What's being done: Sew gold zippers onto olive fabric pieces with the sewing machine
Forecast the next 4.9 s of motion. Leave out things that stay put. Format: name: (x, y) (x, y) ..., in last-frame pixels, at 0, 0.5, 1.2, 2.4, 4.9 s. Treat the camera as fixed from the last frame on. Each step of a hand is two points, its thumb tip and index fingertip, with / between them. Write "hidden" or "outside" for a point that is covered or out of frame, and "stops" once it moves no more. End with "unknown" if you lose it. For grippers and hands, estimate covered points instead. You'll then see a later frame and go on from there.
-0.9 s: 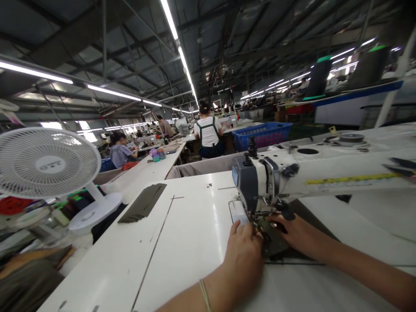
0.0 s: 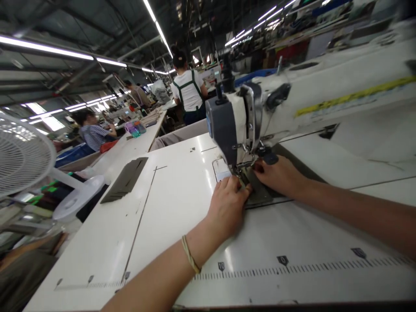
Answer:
olive fabric piece with gold zipper: (276, 178) (284, 174) (279, 163) (273, 162) (286, 191)
left hand: (245, 196)/(251, 191) (248, 203)/(255, 198) (240, 188)/(243, 186) (237, 188)/(240, 187) (348, 252)/(342, 216)
right hand: (254, 170)/(255, 173) (264, 206)/(259, 211) (256, 184)/(245, 190) (259, 176)/(244, 178) unknown

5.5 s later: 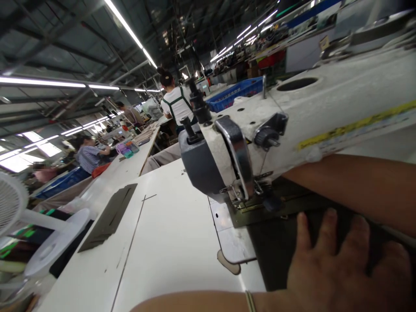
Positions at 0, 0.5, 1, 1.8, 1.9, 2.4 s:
olive fabric piece with gold zipper: (306, 232) (315, 259) (315, 244) (311, 247) (313, 247) (308, 245)
left hand: outside/(400, 249) (236, 231)/(239, 225) (234, 224)/(238, 219) (239, 224)/(241, 225) stops

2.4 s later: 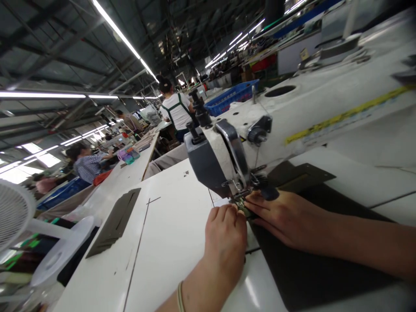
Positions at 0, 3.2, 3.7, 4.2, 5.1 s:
olive fabric piece with gold zipper: (306, 232) (306, 270) (307, 230) (325, 264) (326, 271)
left hand: (242, 216)/(244, 218) (266, 235)/(266, 224) (242, 213)/(245, 217) (252, 249)/(253, 245) (249, 245)/(250, 239)
right hand: (256, 215)/(247, 212) (351, 260)/(310, 247) (247, 266)/(240, 253) unknown

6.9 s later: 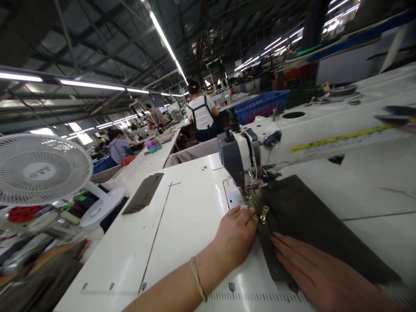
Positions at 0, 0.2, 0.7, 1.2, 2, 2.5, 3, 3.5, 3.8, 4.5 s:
olive fabric piece with gold zipper: (306, 230) (307, 227) (299, 216) (292, 209) (288, 212) (285, 209) (285, 209) (294, 204) (288, 199) (286, 196)
left hand: (255, 225)/(260, 218) (256, 225)/(260, 219) (251, 214)/(255, 213) (245, 211)/(251, 209) (253, 218)/(255, 213) (251, 214)/(254, 209) (252, 214)/(256, 207) (255, 218)/(261, 215) (251, 209)/(257, 208) (258, 222)/(258, 216)
right hand: (300, 275)/(272, 257) (302, 271)/(273, 258) (291, 247)/(267, 245) (271, 226)/(259, 220) (258, 198)/(262, 202) (257, 196)/(262, 200) unknown

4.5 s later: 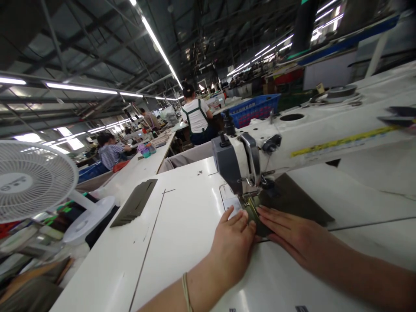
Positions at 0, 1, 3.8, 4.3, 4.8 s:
olive fabric piece with gold zipper: (286, 204) (277, 194) (299, 228) (306, 236) (301, 229)
left hand: (258, 233)/(258, 226) (249, 212)/(248, 219) (265, 231)/(266, 226) (249, 215)/(252, 217) (251, 210)/(250, 215)
right hand: (273, 229)/(255, 219) (258, 205)/(251, 207) unknown

